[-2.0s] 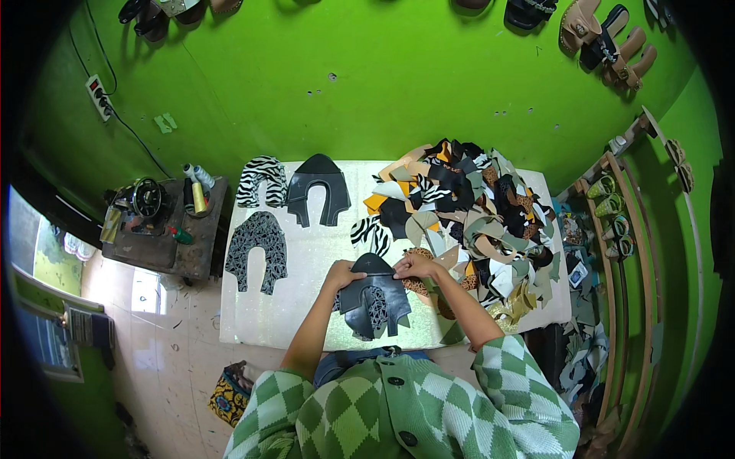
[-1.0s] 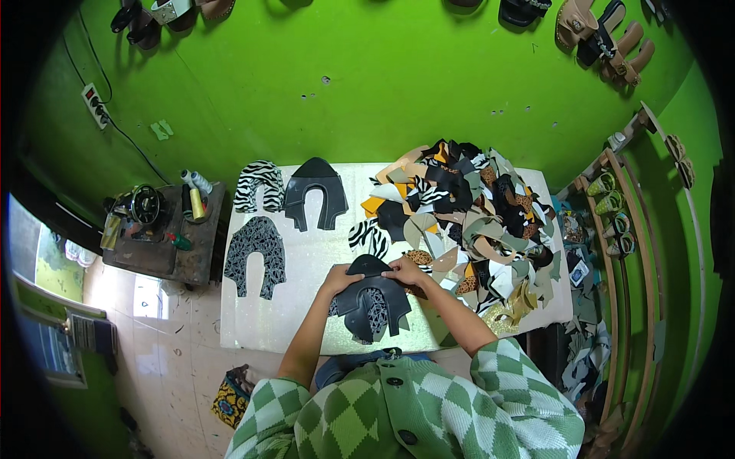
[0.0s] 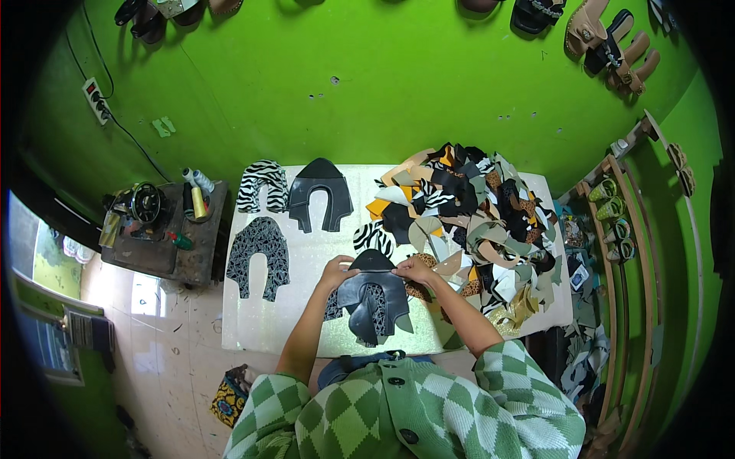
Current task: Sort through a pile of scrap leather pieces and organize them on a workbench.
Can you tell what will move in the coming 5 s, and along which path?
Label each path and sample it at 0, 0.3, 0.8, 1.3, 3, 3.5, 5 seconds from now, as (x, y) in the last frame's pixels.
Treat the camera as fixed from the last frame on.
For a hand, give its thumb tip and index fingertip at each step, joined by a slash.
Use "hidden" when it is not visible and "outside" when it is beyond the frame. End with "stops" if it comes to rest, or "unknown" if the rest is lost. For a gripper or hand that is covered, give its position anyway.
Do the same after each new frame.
black leather shoe upper with toe cap: (373, 279) (371, 271) (328, 191) (322, 185) stops
left hand: (358, 273)/(353, 261) (348, 266)/(343, 257) (306, 186)/(297, 179) (302, 183)/(292, 176) (302, 185)/(300, 177) (316, 200)/(309, 184) (337, 296)/(333, 283)
right hand: (392, 273)/(399, 278) (394, 265)/(395, 267) (351, 192)/(356, 195) (343, 186)/(349, 188) (343, 182)/(342, 177) (338, 199)/(335, 183) (395, 288)/(392, 279)

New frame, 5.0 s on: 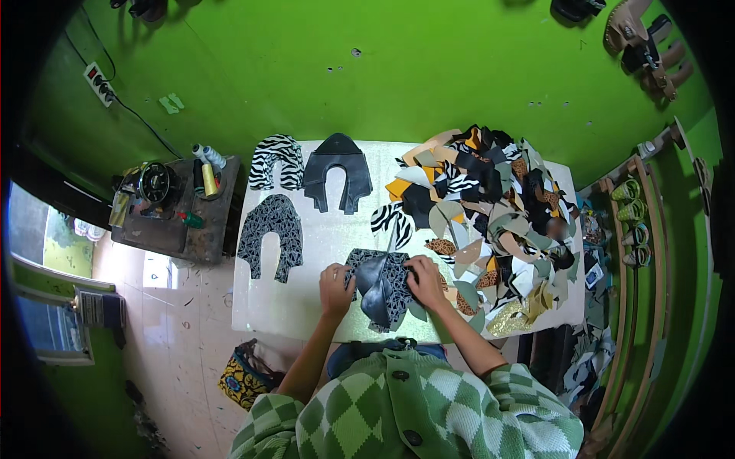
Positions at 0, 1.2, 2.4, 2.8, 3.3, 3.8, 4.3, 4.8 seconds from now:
black leather toe cap: (369, 273) (348, 257) (344, 284) (329, 289) (335, 291) (332, 288) (331, 274) (336, 286)
black leather toe cap: (377, 305) (386, 274) (396, 262) (411, 259) (411, 263) (414, 266) (433, 255) (431, 263)
black leather toe cap: hidden hidden (384, 288) (389, 282) (392, 290) (400, 296) (413, 279) (414, 288)
left hand: (351, 280)/(348, 268) (338, 259)/(335, 253) (340, 293)/(335, 276) (326, 294)/(323, 283) (329, 295)/(331, 283) (326, 292)/(329, 279) (322, 279)/(324, 266) (329, 289)/(330, 277)
right hand: (412, 276)/(409, 266) (392, 283)/(397, 280) (399, 270)/(405, 266) (413, 271)/(415, 270) (414, 275)/(417, 272) (418, 276)/(422, 270) (436, 267)/(448, 262) (375, 293)/(382, 273)

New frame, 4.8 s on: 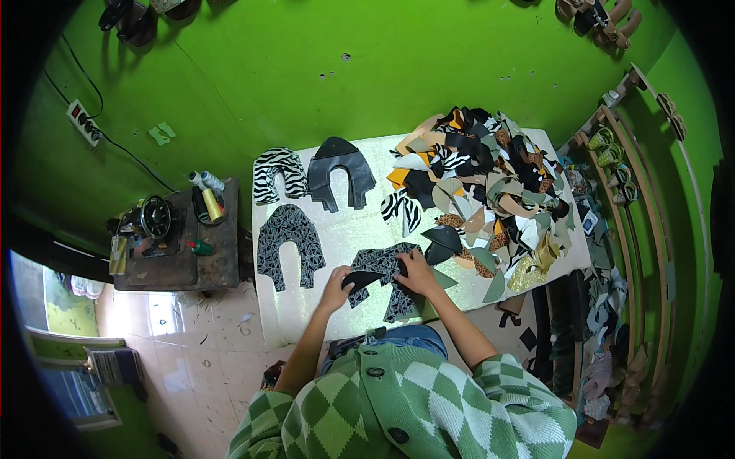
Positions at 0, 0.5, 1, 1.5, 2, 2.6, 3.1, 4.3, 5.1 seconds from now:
black leather toe cap: (359, 279) (351, 284) (352, 267) (372, 268) (381, 242) (382, 254) (382, 257) (336, 258) (373, 247)
grey floral patterned shoe upper: (384, 262) (383, 261) (390, 264) (397, 263) (391, 273) (391, 273) (391, 273) (361, 248) (375, 266)
left hand: (352, 284)/(351, 273) (340, 286)/(339, 278) (343, 273)/(341, 262) (363, 274)/(359, 264) (367, 259)/(363, 249) (366, 272)/(362, 267) (369, 277)/(363, 271) (303, 246)/(318, 240) (360, 258)/(365, 252)
right hand: (397, 277)/(399, 257) (384, 286)/(393, 274) (398, 275)/(413, 278) (418, 270)/(424, 258) (400, 242)/(401, 239) (405, 257)/(406, 249) (402, 259)/(405, 253) (388, 255)/(390, 243) (396, 254)/(393, 257)

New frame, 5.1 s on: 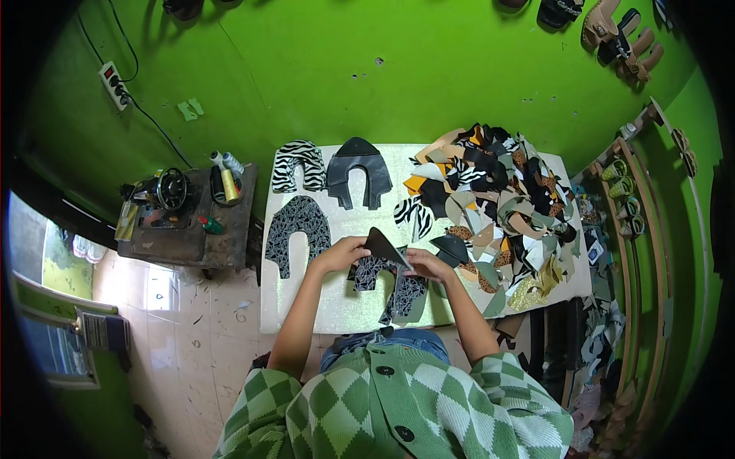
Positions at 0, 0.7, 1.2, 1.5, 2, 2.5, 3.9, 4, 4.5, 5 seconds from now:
left hand: (369, 256)/(375, 251) (359, 263)/(360, 260) (361, 256)/(356, 254) (364, 262)/(358, 260) (364, 268)/(357, 262) (377, 284)/(377, 267) (380, 284)/(381, 266) (378, 283)/(379, 265) (351, 264)/(348, 266) (362, 266)/(354, 263)
right hand: (405, 258)/(402, 260) (397, 255)/(399, 242) (398, 243)/(401, 242) (402, 255)/(405, 251) (405, 258)/(406, 252) (396, 284)/(393, 266) (401, 280)/(395, 263) (408, 277)/(399, 260) (406, 261)/(414, 255) (400, 261)/(409, 256)

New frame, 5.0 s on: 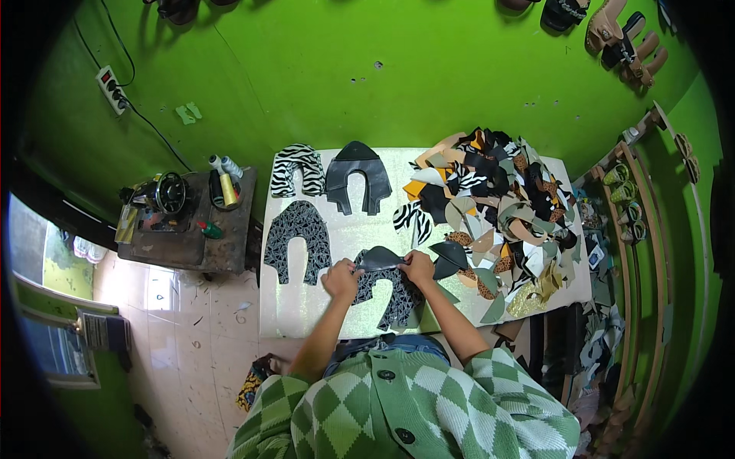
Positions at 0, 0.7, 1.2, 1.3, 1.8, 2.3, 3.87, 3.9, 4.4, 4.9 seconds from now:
black leather toe cap: (380, 258) (380, 263) (372, 260) (372, 260) (363, 250) (301, 216) stops
grey floral patterned shoe upper: (385, 274) (385, 276) (378, 277) (377, 279) (362, 270) (298, 233) stops
left hand: (360, 272)/(352, 269) (361, 276)/(354, 274) (356, 271)/(349, 273) (356, 272)/(349, 274) (343, 260)/(338, 258) (282, 224)/(273, 221) (305, 248)/(298, 226) (305, 247)/(298, 226) (301, 244)/(293, 224) (362, 267)/(361, 245)
right hand: (399, 268)/(408, 262) (398, 273)/(406, 271) (392, 271)/(399, 269) (391, 270)/(398, 269) (385, 262)/(389, 259) (319, 229)/(330, 228) (310, 252)/(307, 231) (310, 252)/(306, 231) (366, 244)/(361, 220) (451, 270)/(464, 255)

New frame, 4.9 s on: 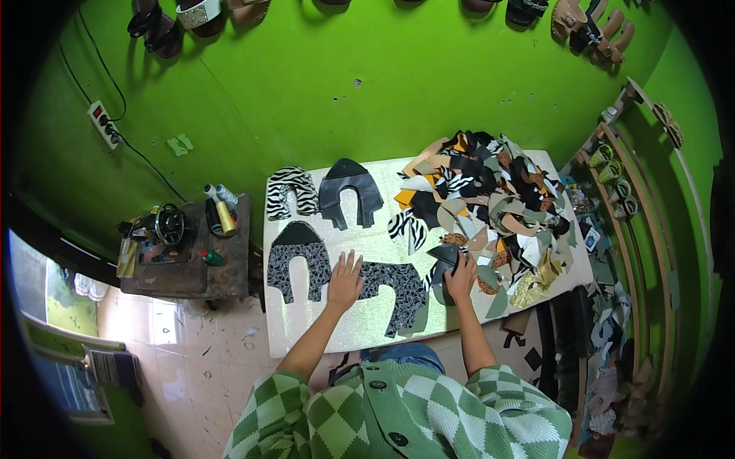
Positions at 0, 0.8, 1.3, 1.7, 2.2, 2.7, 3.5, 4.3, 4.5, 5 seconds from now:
black leather toe cap: (446, 255) (429, 246) (391, 248) (384, 251) (388, 259) stops
left hand: (363, 279)/(360, 257) (368, 278)/(368, 264) (371, 255)/(368, 253) (366, 265)/(364, 263) (369, 270)/(364, 270) (369, 272)/(366, 273) (381, 288)/(379, 272) (394, 293)/(386, 273) stops
right hand: (450, 271)/(461, 255) (449, 247)/(451, 243) (410, 253)/(412, 250) (406, 258)/(407, 257) (407, 265)/(412, 265) (408, 267)/(413, 267) (403, 284)/(398, 271) (402, 289)/(397, 272) (409, 288)/(404, 273) (405, 270)/(397, 254)

